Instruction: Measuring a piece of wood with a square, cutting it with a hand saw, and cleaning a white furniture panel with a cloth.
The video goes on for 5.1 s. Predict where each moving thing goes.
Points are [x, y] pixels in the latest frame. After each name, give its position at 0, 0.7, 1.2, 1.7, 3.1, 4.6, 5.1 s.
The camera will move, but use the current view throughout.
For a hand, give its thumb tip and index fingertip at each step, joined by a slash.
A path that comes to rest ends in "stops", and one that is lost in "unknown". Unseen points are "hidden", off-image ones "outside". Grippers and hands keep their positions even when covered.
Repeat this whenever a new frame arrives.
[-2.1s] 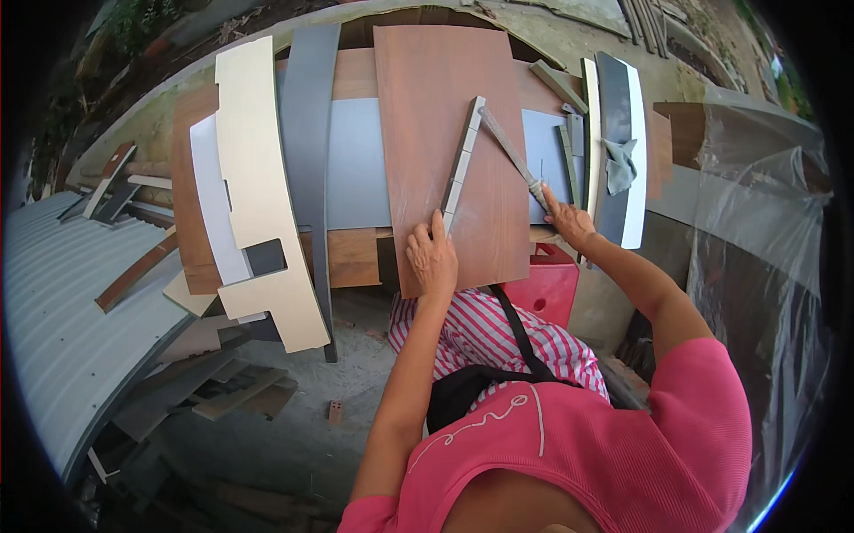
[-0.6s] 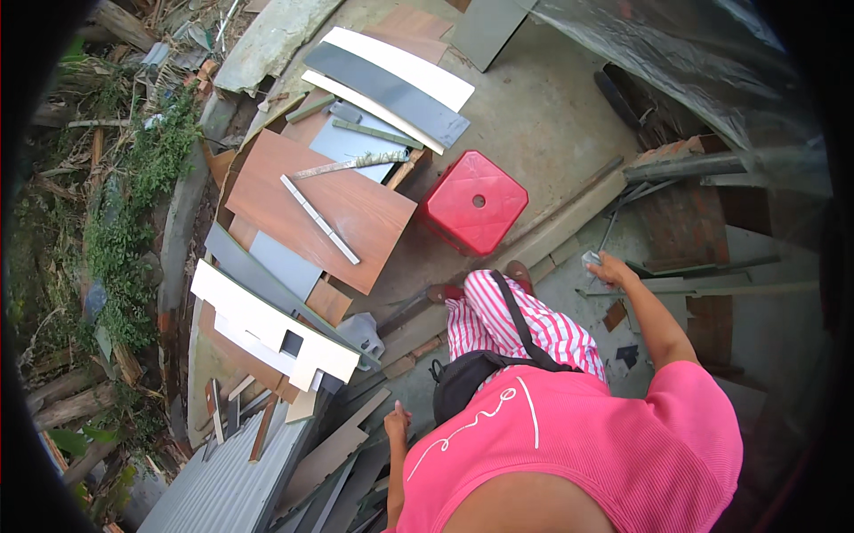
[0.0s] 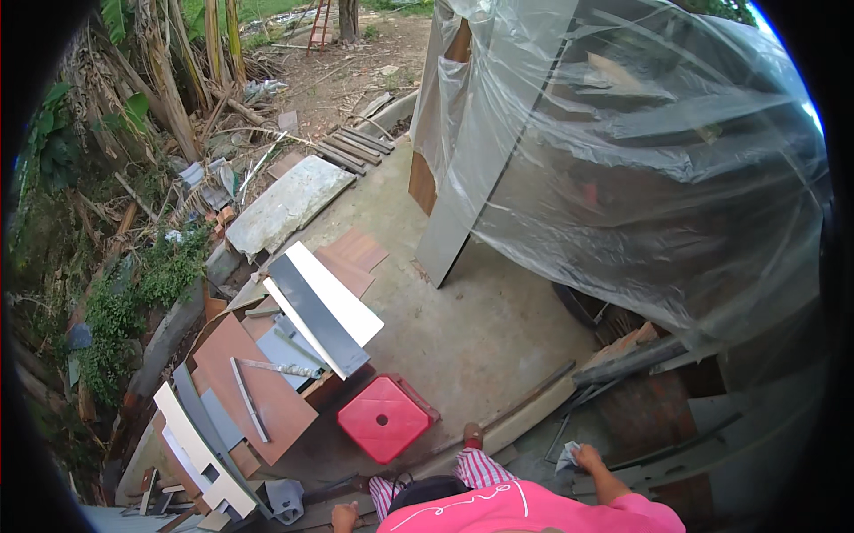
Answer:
small grey-blue cloth: [567, 457] [536, 314] [369, 221] [222, 143] [84, 283] hidden hidden
left hand: [355, 500]/[352, 507] [334, 473]/[332, 475] [124, 210]/[114, 226] [173, 196]/[167, 205] [80, 344]/[81, 355] [176, 411]/[182, 409] [185, 435]/[192, 436]
right hand: [570, 451]/[579, 450] [526, 314]/[527, 315] [214, 135]/[212, 137] [218, 144]/[216, 149] [83, 286]/[83, 295] unknown

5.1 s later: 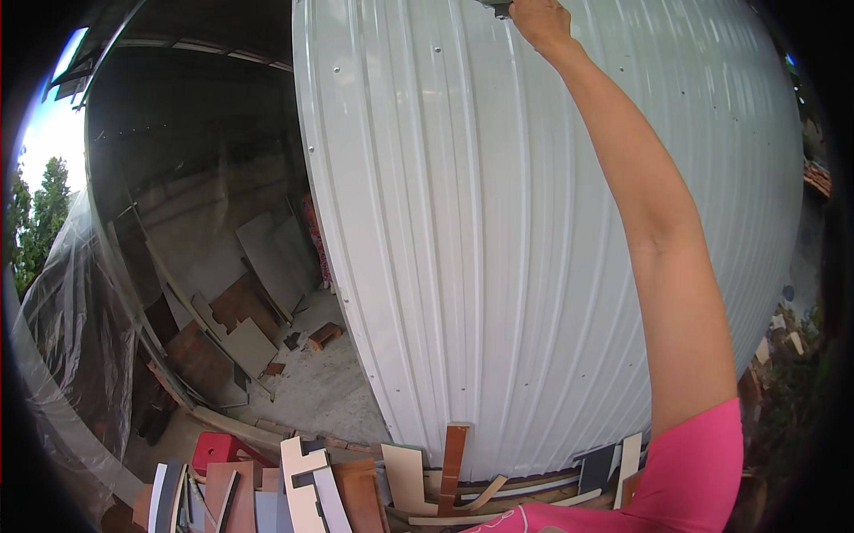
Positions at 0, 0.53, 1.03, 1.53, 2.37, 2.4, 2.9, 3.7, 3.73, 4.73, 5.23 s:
small grey-blue cloth: [498, 7] [433, 274] [464, 341] [369, 96] [429, 370] [412, 373] [438, 197] [561, 334] [538, 305] [621, 53] [602, 134]
left hand: outside outside outside outside outside outside [349, 394]/[345, 395] [487, 147]/[477, 121] [482, 150]/[472, 124] [495, 145]/[486, 118] unknown
right hand: outside/[516, 0] [447, 256]/[444, 260] [433, 303]/[430, 304] [383, 117]/[383, 112] [396, 331]/[394, 329] [389, 329]/[387, 328] [480, 230]/[476, 228] [549, 290]/[546, 291] [547, 290]/[543, 293] [635, 61]/[634, 50] [630, 139]/[623, 133]

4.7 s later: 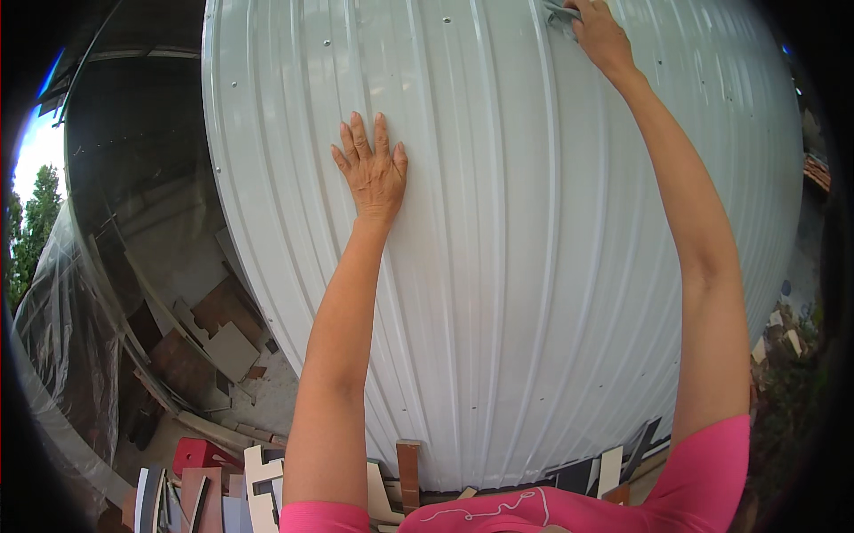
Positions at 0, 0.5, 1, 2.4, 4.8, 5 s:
small grey-blue cloth: [559, 13] [535, 117] [590, 411] [641, 388] outside outside
right hand: [579, 21]/[576, 8] [576, 120]/[564, 113] [582, 369]/[581, 367] [635, 374]/[633, 375] outside outside

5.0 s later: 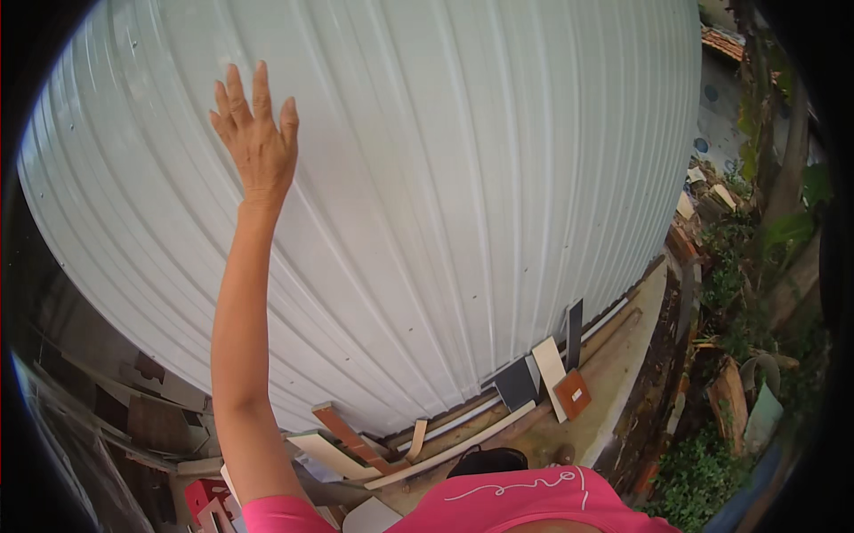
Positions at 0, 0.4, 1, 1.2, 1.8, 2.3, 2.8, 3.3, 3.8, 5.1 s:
small grey-blue cloth: [612, 443] [632, 378] outside outside outside [523, 2] [614, 217] [537, 4] outside [621, 197]
left hand: [292, 100]/[268, 66] [419, 46]/[398, 17] [419, 46]/[403, 16] unknown
right hand: [601, 496]/[603, 493] [642, 378]/[642, 374] outside outside outside [549, 9]/[545, 2] [595, 188]/[594, 187] [558, 36]/[556, 27] outside [618, 176]/[616, 178]

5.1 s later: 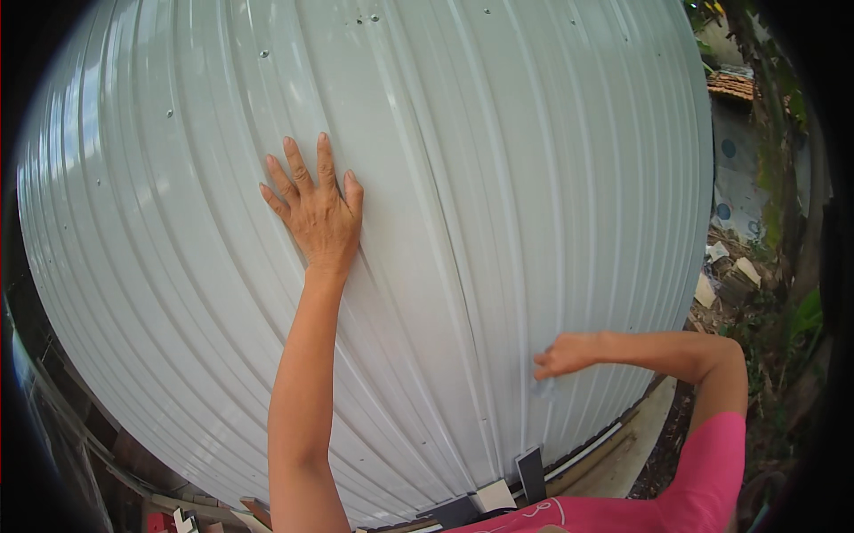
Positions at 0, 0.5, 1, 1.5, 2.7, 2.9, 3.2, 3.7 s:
small grey-blue cloth: [542, 384] [474, 37] [529, 113] [521, 221] [562, 53] [602, 181] [609, 348] hidden
left hand: [346, 174]/[325, 135] [338, 177]/[320, 138] [329, 181]/[313, 141] [326, 182]/[312, 141] unknown
right hand: [544, 354]/[540, 356] [508, 61]/[495, 47] [555, 114]/[545, 101] [559, 233]/[553, 230] [588, 75]/[585, 58] [571, 22]/[565, 13] [607, 284]/[599, 285] [590, 22]/[582, 13]

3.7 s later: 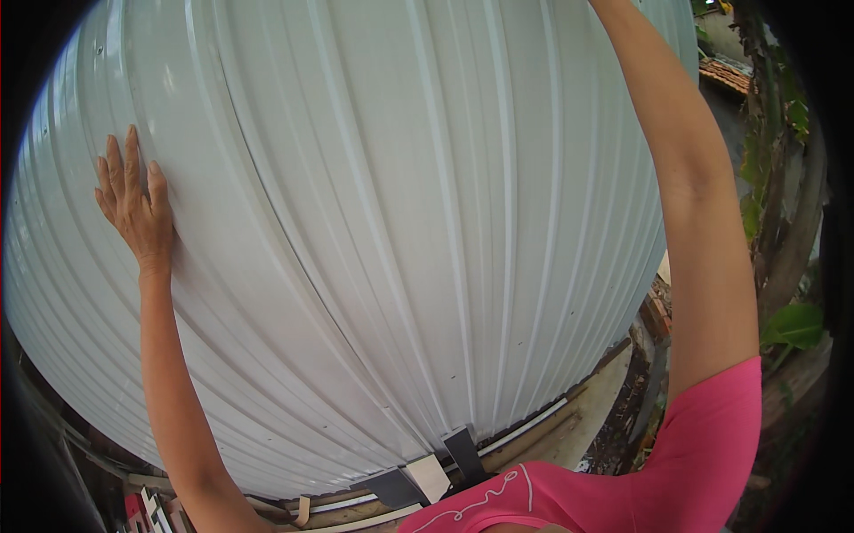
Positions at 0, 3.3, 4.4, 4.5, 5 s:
small grey-blue cloth: hidden [178, 391] [116, 379] [84, 365] [86, 356]
right hand: outside [168, 351]/[157, 351] [111, 358]/[106, 360] [82, 351]/[77, 352] [83, 344]/[79, 344]

